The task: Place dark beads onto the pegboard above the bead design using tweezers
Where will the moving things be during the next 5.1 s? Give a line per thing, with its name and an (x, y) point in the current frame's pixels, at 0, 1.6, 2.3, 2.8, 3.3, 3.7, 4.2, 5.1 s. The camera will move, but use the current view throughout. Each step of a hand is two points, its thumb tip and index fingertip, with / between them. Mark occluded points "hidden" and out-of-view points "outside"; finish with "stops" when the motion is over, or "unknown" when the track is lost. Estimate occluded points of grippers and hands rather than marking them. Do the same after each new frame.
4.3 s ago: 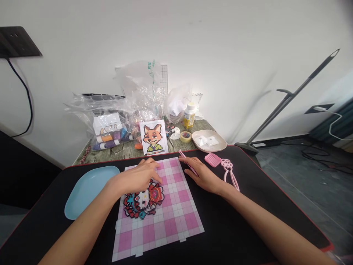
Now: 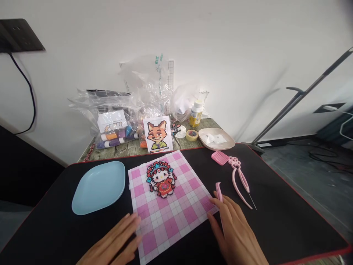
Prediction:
pink tweezers: (221, 200) (221, 205) (217, 171) (212, 168) (210, 169) (209, 168) (205, 163) (203, 169)
right hand: (212, 214)/(210, 201) (207, 227)/(208, 202) (209, 166)/(200, 166) (203, 165)/(199, 170) (199, 167)/(204, 177) (201, 167)/(199, 173) (201, 169)/(198, 160) (195, 104)/(198, 93)

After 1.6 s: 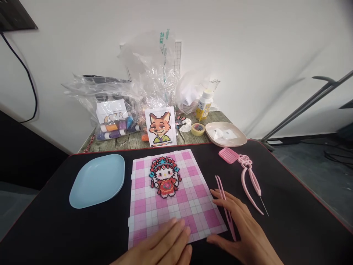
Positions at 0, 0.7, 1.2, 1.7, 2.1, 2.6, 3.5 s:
pink tweezers: (226, 207) (225, 172) (218, 167) (216, 168) (215, 167) (210, 161) (208, 167)
left hand: (178, 257)/(192, 248) (209, 238)/(202, 217) (199, 223)/(192, 205) (196, 220)/(190, 204) (193, 220)/(189, 204) (191, 218)/(191, 207) (185, 221)/(196, 215)
right hand: (209, 229)/(212, 203) (217, 166)/(205, 165) (208, 163)/(204, 168) (204, 166)/(209, 177) (206, 166)/(204, 172) (206, 167)/(203, 158) (203, 94)/(206, 81)

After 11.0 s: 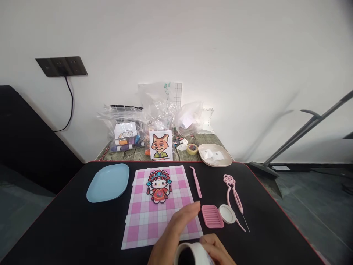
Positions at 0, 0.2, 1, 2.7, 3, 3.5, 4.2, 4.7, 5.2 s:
white and yellow bottle: hidden hidden hidden (197, 253) outside outside (212, 200) (187, 147) (185, 149)
handful of dark beads: hidden hidden hidden (158, 220) (148, 232) (144, 237) (162, 240) (166, 247) (165, 247)

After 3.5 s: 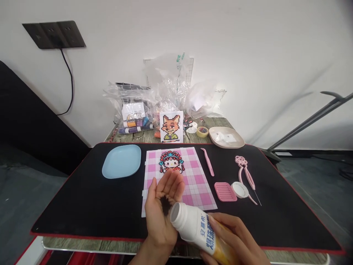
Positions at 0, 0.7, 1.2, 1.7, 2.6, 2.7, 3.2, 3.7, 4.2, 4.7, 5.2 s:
white and yellow bottle: (201, 231) (232, 173) (197, 128) stops
pink grooved bead tray: (225, 191) (225, 191) (225, 191) (225, 191) (225, 191) (225, 191) (225, 191) (205, 230) (199, 228) (191, 221) (189, 220)
handful of dark beads: (165, 205) (181, 209) (184, 214) (184, 214) (181, 213) (181, 213) (181, 212) (177, 210) (173, 212) (173, 214) (182, 216)
left hand: (158, 182)/(169, 172) (175, 186)/(188, 175) (178, 188)/(194, 181) (183, 187)/(193, 178) (181, 190)/(191, 179) (179, 191)/(189, 179) (174, 190)/(189, 179) (169, 190)/(182, 177) (163, 189)/(178, 177) (156, 187)/(184, 181) (157, 187)/(194, 180)
right hand: (205, 247)/(206, 221) (223, 180)/(233, 162) (192, 131)/(203, 126) (203, 199)/(193, 175) (187, 235)/(173, 220) (205, 230)/(191, 214) (219, 196)/(218, 179) (193, 246)/(202, 207) (187, 237)/(194, 206) (174, 239)/(189, 197) (174, 254)/(187, 196)

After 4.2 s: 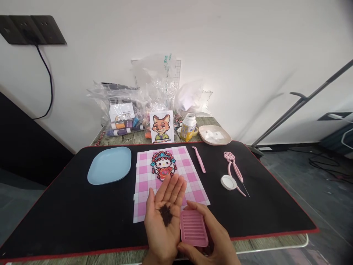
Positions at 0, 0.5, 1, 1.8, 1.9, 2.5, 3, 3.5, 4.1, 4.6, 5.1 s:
pink grooved bead tray: (194, 228) (186, 223) (185, 222) (189, 215) (190, 214) (184, 219) (188, 218) (184, 218) (179, 213) (179, 208) hidden
handful of dark beads: (165, 215) (166, 216) (175, 218) (177, 218) (177, 218) (178, 218) (177, 217) (177, 216) (172, 205) (176, 202) hidden
left hand: (155, 191)/(169, 177) (147, 190)/(176, 180) (148, 189)/(186, 178) (181, 191)/(173, 169) (184, 192)/(176, 170) (152, 193)/(163, 169) (141, 211)/(156, 170) (136, 196)/(148, 169) (166, 187)/(161, 171) (162, 186)/(173, 175) (167, 185)/(189, 180)
right hand: (181, 240)/(187, 206) (168, 243)/(181, 197) (168, 260)/(180, 196) (188, 221)/(186, 197) (188, 221)/(187, 198) (185, 219)/(184, 198) (179, 208)/(176, 195) (190, 203)/(177, 194) (176, 229)/(180, 195) (172, 224)/(167, 204) (170, 232)/(156, 208)

